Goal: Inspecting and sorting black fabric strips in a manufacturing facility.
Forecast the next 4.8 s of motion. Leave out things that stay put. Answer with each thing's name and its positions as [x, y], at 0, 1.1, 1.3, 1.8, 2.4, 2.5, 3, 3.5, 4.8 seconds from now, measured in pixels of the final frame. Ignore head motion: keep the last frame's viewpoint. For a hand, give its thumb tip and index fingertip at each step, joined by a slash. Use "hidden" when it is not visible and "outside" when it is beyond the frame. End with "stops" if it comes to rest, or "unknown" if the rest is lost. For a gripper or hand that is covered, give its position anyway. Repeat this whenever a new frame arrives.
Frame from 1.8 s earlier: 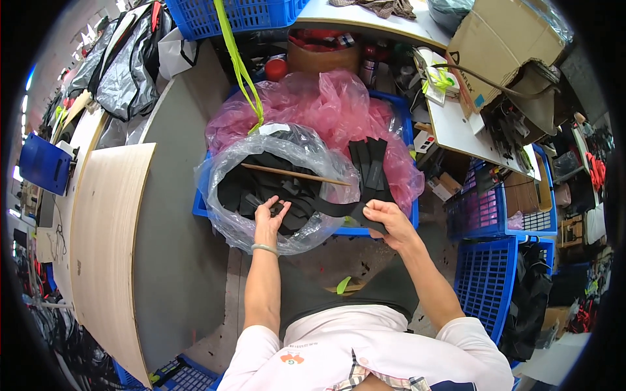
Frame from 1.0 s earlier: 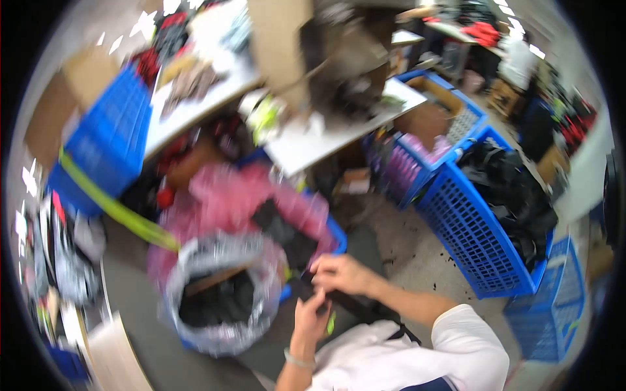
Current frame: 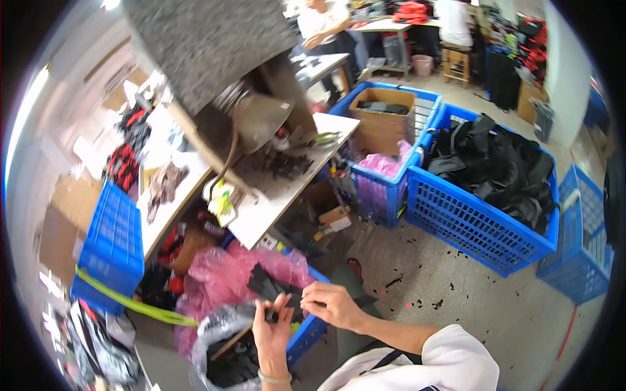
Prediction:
black fabric strip: [289, 311] [251, 333] [247, 336] [250, 337] [266, 336] [263, 339] [249, 348] [252, 338] [268, 329]
left hand: [258, 303]/[270, 307] [238, 321]/[246, 320] [235, 326]/[237, 323] [242, 326]/[236, 321] [250, 323]/[254, 317] [239, 327]/[244, 321] [235, 330]/[240, 326] [264, 342]/[270, 339] [278, 344]/[272, 336]
right hand: [306, 306]/[307, 304] [269, 335]/[266, 332] [266, 336]/[262, 333] [269, 345]/[260, 336] [279, 341]/[274, 336] [278, 347]/[271, 340] [275, 345]/[270, 337] [224, 305]/[236, 308] [260, 332]/[250, 325]

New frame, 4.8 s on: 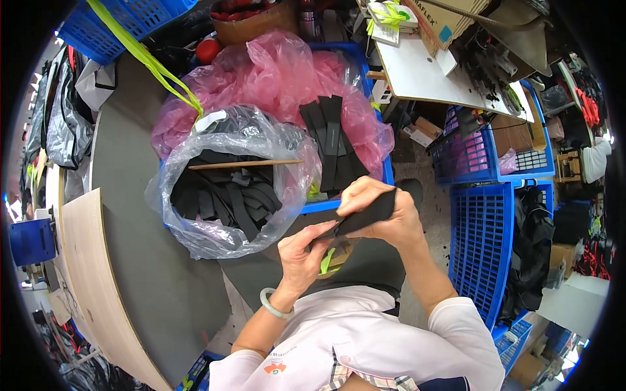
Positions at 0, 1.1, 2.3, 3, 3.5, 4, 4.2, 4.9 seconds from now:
black fabric strip: [348, 224] [339, 253] [325, 251] [343, 290] [346, 212] [333, 213] [333, 200] [336, 139]
left hand: [327, 239]/[330, 225] [344, 236]/[328, 228] [358, 260]/[363, 253] [316, 324]/[358, 323] [345, 228]/[361, 228] [337, 222]/[347, 228] [336, 212]/[343, 215] [238, 185]/[236, 191]
right hand: [348, 231]/[345, 213] [338, 261]/[346, 242] [348, 249]/[343, 236] [371, 282]/[360, 284] [347, 182]/[348, 188] [331, 185]/[333, 187] [323, 169]/[328, 176] [347, 176]/[346, 178]

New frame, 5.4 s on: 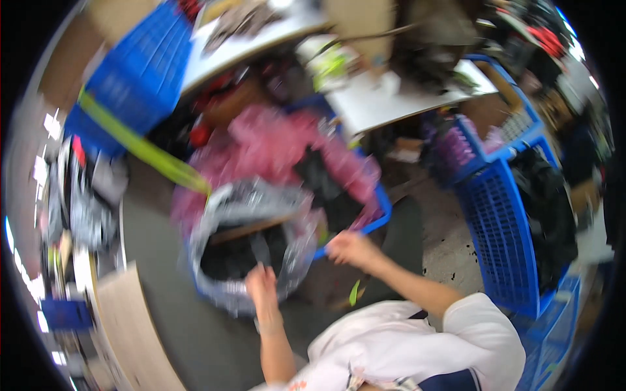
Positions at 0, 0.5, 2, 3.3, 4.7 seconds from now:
black fabric strip: [261, 256] [355, 212] [554, 95] [523, 79] [530, 64]
left hand: [257, 270]/[258, 274] [355, 215]/[360, 218] [548, 97]/[537, 86] [522, 83]/[521, 86] [530, 63]/[529, 64]
right hand: [326, 256]/[325, 254] [373, 223]/[367, 219] [565, 111]/[564, 101] [528, 80]/[529, 85] [535, 71]/[532, 65]

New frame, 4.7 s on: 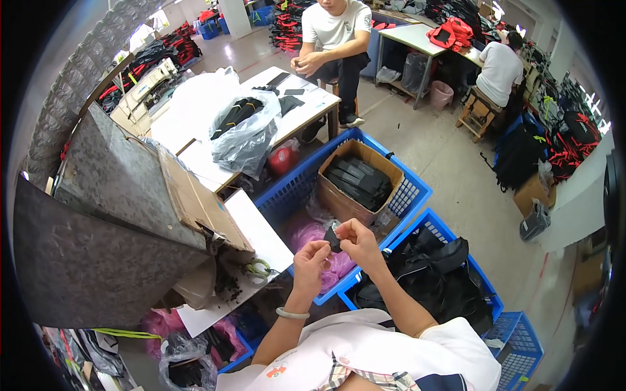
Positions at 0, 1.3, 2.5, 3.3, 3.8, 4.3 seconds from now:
black fabric strip: [333, 239] [318, 242] [312, 244] [314, 259] [311, 258] [304, 258]
left hand: [326, 246]/[327, 244] [312, 239]/[309, 237] [305, 245]/[296, 243] [304, 250]/[298, 244] [305, 260]/[311, 256] [301, 262]/[309, 253]
right hand: [343, 243]/[340, 233] [323, 237]/[324, 233] [321, 247]/[317, 234] [325, 259]/[316, 245] [317, 256]/[318, 247] [306, 262]/[309, 256]

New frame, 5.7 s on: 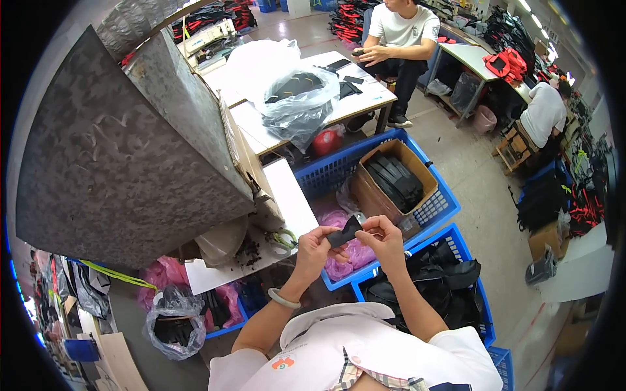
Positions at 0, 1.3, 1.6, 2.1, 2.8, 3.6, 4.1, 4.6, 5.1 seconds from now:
black fabric strip: [344, 234] [333, 249] [328, 239] [321, 229] [311, 223] [305, 257] [303, 252] [266, 299] [207, 351]
left hand: [336, 235]/[342, 233] [327, 222]/[334, 219] [310, 215]/[317, 224] [330, 211]/[334, 224] [315, 207]/[317, 220] [301, 232]/[300, 241] [308, 242]/[302, 252] [256, 287]/[260, 297] [195, 339]/[202, 347]
right hand: [361, 233]/[366, 229] [346, 253]/[340, 263] [335, 251]/[326, 252] [329, 243]/[331, 243] [322, 239]/[320, 233] [315, 274]/[318, 271] [316, 275]/[313, 265] [271, 311]/[266, 302] [219, 362]/[220, 357]

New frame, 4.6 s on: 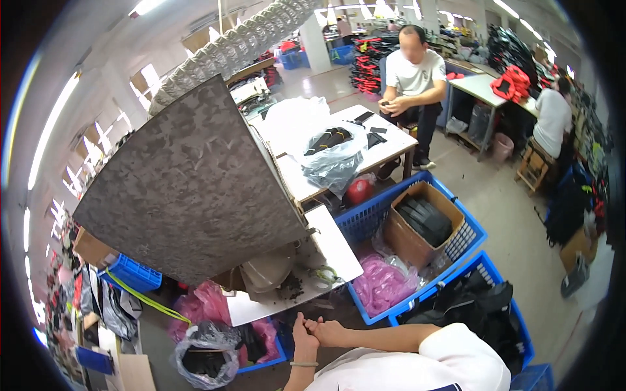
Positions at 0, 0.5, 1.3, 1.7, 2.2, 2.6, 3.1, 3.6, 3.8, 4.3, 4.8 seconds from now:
black fabric strip: [307, 326] [240, 376] outside [224, 363] [214, 317] [210, 364] [201, 359] [193, 355] [190, 353] [188, 352] hidden
wooden stick: [205, 350] [205, 350] [205, 350] hidden hidden hidden hidden [204, 358] [197, 372] [200, 372] [203, 385]
left hand: [298, 315]/[302, 325] [228, 365]/[235, 373] [221, 389]/outside [211, 369]/[216, 370] [206, 302]/[211, 311] [202, 351]/[206, 357] [210, 347]/[212, 351] [195, 357]/[198, 359] [181, 349]/[185, 353] [178, 340]/[183, 348] [191, 353]/[195, 361]
right hand: [311, 337]/[307, 329] [252, 386]/[253, 382] [256, 369]/[258, 367] [240, 357]/[240, 355] [217, 322]/[218, 315] [220, 342]/[218, 336] [227, 348]/[227, 344] [229, 361]/[232, 358] [229, 380]/[232, 375] [225, 379]/[229, 377] outside/[229, 384]

